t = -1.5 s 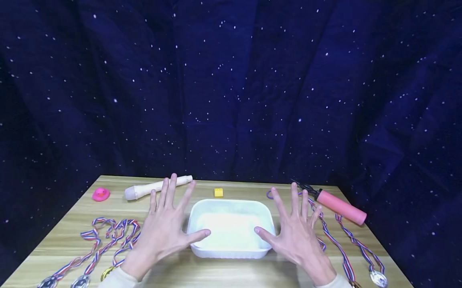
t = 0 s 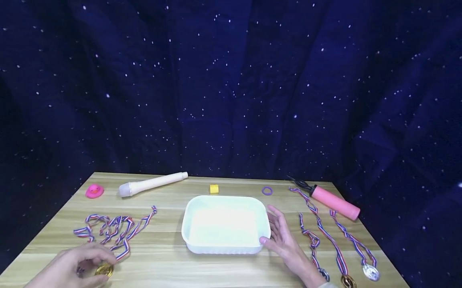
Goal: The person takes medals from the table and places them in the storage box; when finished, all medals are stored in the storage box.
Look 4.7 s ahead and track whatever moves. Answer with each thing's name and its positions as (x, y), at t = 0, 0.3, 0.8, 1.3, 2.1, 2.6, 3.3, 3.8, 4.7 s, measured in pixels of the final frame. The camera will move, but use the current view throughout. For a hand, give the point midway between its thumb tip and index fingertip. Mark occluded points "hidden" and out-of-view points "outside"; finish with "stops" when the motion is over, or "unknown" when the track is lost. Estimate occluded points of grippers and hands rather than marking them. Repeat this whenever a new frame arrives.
gold medal with striped ribbon: (105, 270) (106, 271) (108, 270) (116, 267) (132, 224) (142, 186) (177, 158) (199, 174) (211, 223)
left hand: (113, 268) (112, 270) (116, 268) (121, 263) (134, 223) (144, 188) (179, 160) (199, 175) (208, 220)

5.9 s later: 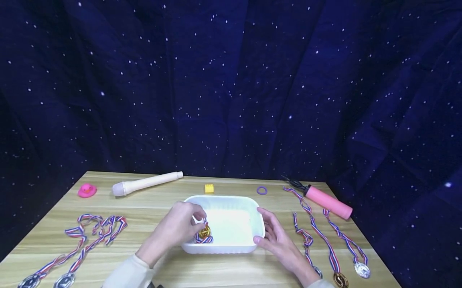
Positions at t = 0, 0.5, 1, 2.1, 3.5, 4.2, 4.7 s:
silver medal with striped ribbon: (65, 281) (65, 281) (65, 281) (65, 281) (91, 278) (98, 267) (105, 245)
left hand: (201, 219) (187, 200) (134, 209) (93, 257) (93, 272) (107, 264) (113, 243)

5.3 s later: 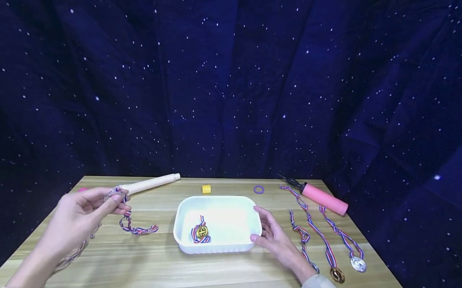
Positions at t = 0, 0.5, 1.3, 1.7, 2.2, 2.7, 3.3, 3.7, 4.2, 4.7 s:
silver medal with striped ribbon: (115, 196) (127, 159) (162, 143) (188, 168) (192, 197) (196, 212) (201, 228) (206, 231) stops
left hand: (123, 196) (134, 162) (169, 145) (188, 169) (193, 197) (197, 211) (199, 225) (199, 224) (194, 202) (167, 183)

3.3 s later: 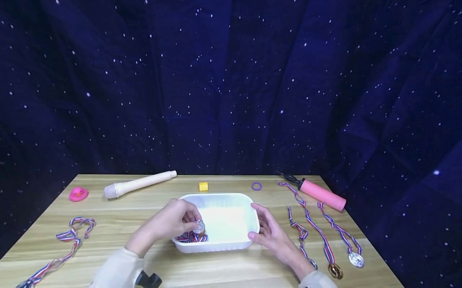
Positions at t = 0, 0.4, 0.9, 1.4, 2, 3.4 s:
left hand: (196, 223) (196, 223) (191, 201) (162, 182) (104, 200) (55, 268)

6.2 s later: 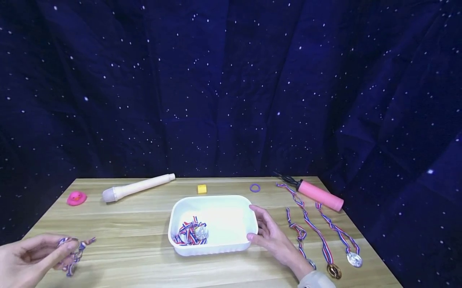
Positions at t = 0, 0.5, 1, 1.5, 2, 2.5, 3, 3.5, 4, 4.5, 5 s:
silver medal with striped ribbon: (69, 243) (81, 211) (100, 183) (119, 160) (149, 140) (182, 153) (189, 189) (192, 216) (188, 230) (185, 238) (185, 238)
left hand: (73, 240) (85, 213) (106, 186) (125, 163) (155, 145) (184, 157) (189, 189) (190, 215) (190, 221) (180, 210) (183, 218)

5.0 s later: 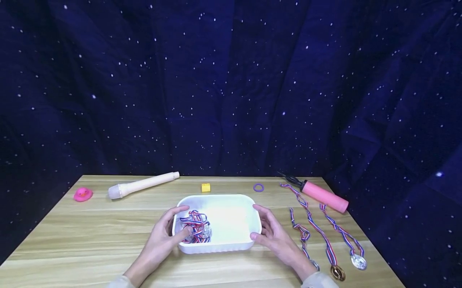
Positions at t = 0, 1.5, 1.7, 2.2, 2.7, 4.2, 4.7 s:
silver medal with striped ribbon: (315, 266) (315, 266) (315, 266) (312, 267) (312, 265) (306, 246) (300, 242)
right hand: (248, 218) (299, 238) (300, 244) (299, 258) (299, 258) (296, 243) (295, 236)

